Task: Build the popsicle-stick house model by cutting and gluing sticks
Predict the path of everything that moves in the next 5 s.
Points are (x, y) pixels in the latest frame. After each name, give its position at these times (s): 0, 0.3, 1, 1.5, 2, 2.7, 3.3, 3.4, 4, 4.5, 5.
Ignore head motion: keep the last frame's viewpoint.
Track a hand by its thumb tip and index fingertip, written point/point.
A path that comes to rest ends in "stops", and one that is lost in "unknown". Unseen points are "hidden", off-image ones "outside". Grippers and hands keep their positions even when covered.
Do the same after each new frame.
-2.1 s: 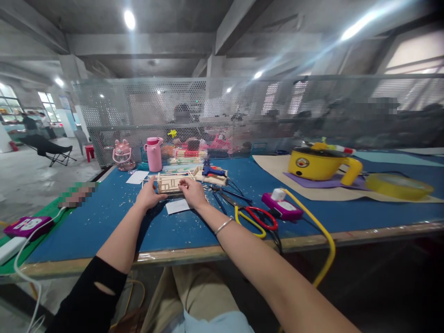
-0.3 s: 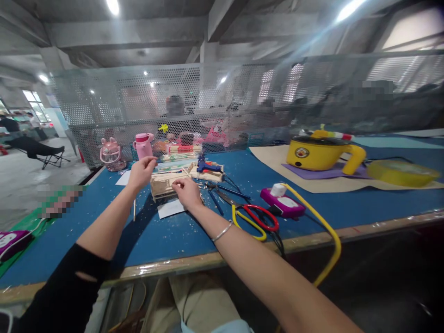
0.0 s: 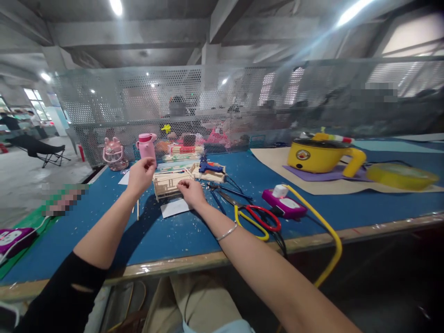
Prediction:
blue hot glue gun: (210, 167) (210, 167) (210, 167) (210, 167) (210, 167) (210, 167) (210, 167) (210, 167) (204, 165) (221, 142) (224, 108)
flat wooden stick panel: (209, 176) (209, 176) (209, 176) (209, 176) (209, 176) (209, 176) (209, 176) (209, 176) (209, 176) (206, 166) (200, 164)
left hand: (154, 168)/(156, 164) (168, 182)/(169, 182) (171, 180)/(170, 179) (175, 169)/(173, 170) (176, 185)/(179, 171) (172, 175)/(170, 176) (157, 160)/(163, 157) (167, 173)/(169, 171) (171, 195)/(171, 201) (175, 208)/(177, 213) (230, 223)/(225, 223)
right hand: (177, 186)/(175, 188) (178, 186)/(177, 189) (177, 188)/(175, 190) (177, 188)/(174, 189) (178, 187)/(175, 189) (177, 188)/(175, 189) (178, 185)/(175, 184) (177, 183)/(173, 182) (211, 171)/(208, 162) (215, 146)/(218, 152) (221, 118)/(223, 125)

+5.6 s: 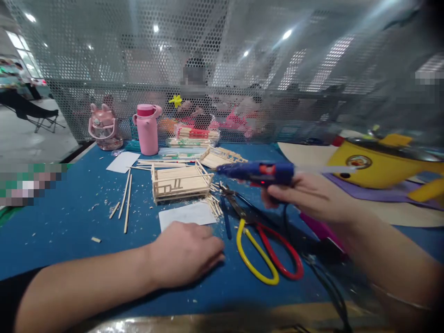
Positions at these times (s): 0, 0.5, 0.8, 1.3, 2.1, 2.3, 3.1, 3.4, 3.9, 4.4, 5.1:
blue hot glue gun: (260, 173) (217, 183) (217, 182) (215, 182) (223, 180) (220, 182) (266, 145) (233, 145) (229, 157) stops
short wooden stick piece: hidden hidden (149, 195) (152, 196) (155, 198) (158, 199) (163, 211) (167, 212) (179, 211) (191, 205) (187, 184)
left hand: (220, 255)/(214, 249) (146, 196)/(148, 194) (146, 197)/(152, 195) (151, 197)/(156, 195) (156, 200)/(159, 195) (158, 201)/(161, 194) (161, 207)/(163, 209) (167, 213)/(168, 214) (182, 211)/(173, 209) (186, 209)/(176, 212) (159, 201)/(157, 183)
right hand: (264, 186)/(262, 195) (223, 192)/(221, 203) (223, 192)/(220, 201) (220, 193)/(221, 204) (228, 191)/(223, 197) (225, 192)/(222, 200) (260, 159)/(254, 152) (239, 154)/(238, 142) (213, 172)/(210, 173) (191, 203)/(191, 207) (189, 185)/(189, 194)

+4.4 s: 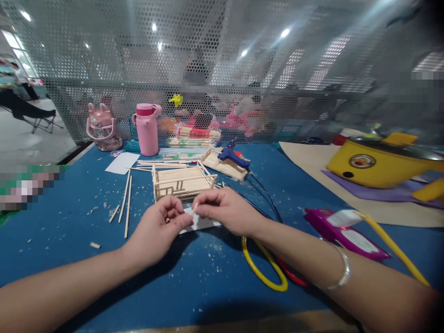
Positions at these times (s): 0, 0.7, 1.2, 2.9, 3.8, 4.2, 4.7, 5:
short wooden stick piece: (194, 208) (189, 186) (187, 186) hidden (194, 186) (191, 187) (189, 185) hidden
left hand: (189, 213)/(179, 215) (160, 203)/(157, 184) (159, 204)/(157, 184) unknown
right hand: (194, 206)/(194, 210) (192, 187)/(191, 195) (189, 188)/(187, 197) (182, 243)/(171, 243) (197, 184)/(190, 187) (194, 187)/(188, 189) stops

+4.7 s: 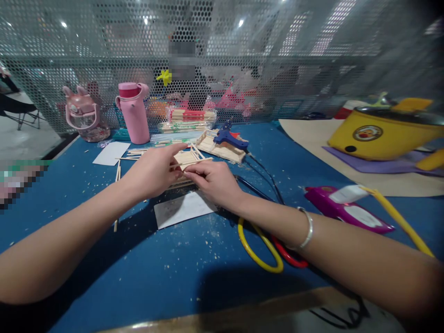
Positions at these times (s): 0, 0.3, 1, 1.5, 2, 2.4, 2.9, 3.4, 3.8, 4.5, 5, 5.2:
wooden stick house model with railing: (183, 170) (182, 170) (177, 173) (177, 175) (174, 172) (172, 175) (169, 173) (170, 174) (171, 175) (169, 179) (169, 172) (170, 174)
left hand: (181, 171)/(188, 146) (182, 171)/(187, 146) (170, 155)/(174, 141) (144, 162)/(145, 153) (148, 183)/(146, 163) (146, 183)/(144, 164) (145, 184)/(144, 163) (145, 183)/(145, 163) (144, 183)/(145, 177) (135, 143)/(137, 135) (151, 167)/(152, 159) (153, 169)/(155, 160)
right hand: (185, 174)/(181, 177) (186, 175)/(182, 178) (195, 178)/(182, 169) (250, 226)/(250, 214) (257, 210)/(255, 201) (198, 177)/(184, 172) (192, 178)/(178, 169) (191, 178)/(177, 169) (203, 164)/(197, 156) (201, 180)/(190, 175) (180, 184)/(175, 177) (181, 185)/(176, 175)

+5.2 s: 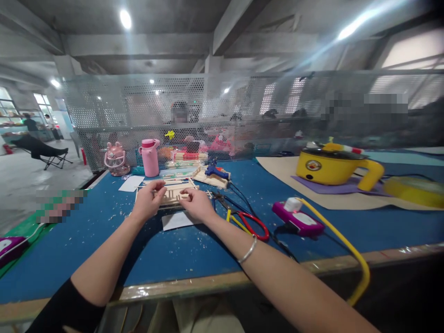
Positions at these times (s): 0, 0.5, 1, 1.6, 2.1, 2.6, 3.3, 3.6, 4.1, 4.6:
short wooden stick piece: hidden hidden hidden hidden hidden hidden (204, 207) (197, 202) (187, 193) (177, 185)
left hand: (165, 189)/(166, 185) (164, 187)/(165, 184) (164, 187)/(162, 179) (166, 192)/(165, 181) (167, 197)/(166, 177) (165, 200)/(166, 179) (164, 191)/(162, 176) (165, 187)/(161, 172) stops
right hand: (182, 202)/(179, 196) (180, 199)/(177, 198) (176, 199)/(176, 198) (180, 201)/(177, 198) (179, 203)/(178, 198) (197, 178)/(198, 190) (206, 206)/(206, 208) (190, 186)/(186, 187) (181, 183)/(173, 180) (181, 185)/(174, 182)

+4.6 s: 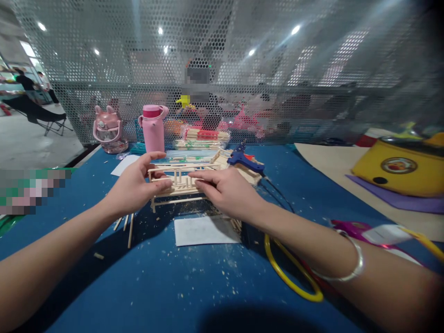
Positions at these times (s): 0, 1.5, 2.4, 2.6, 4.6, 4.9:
blue hot glue gun: (245, 161) (245, 161) (237, 158) (248, 152) (290, 172) (248, 145)
flat wooden stick panel: (241, 170) (241, 170) (241, 170) (232, 165) stops
short wooden stick piece: (190, 180) (193, 230) (194, 260) stops
left hand: (170, 181)/(166, 157) (175, 224)/(177, 201) (191, 261)/(195, 267) (188, 258)/(190, 265) stops
right hand: (197, 181)/(185, 175) (206, 232)/(191, 220) (246, 170)/(245, 159) (246, 158)/(252, 152) (271, 186)/(262, 166) (253, 152)/(251, 138)

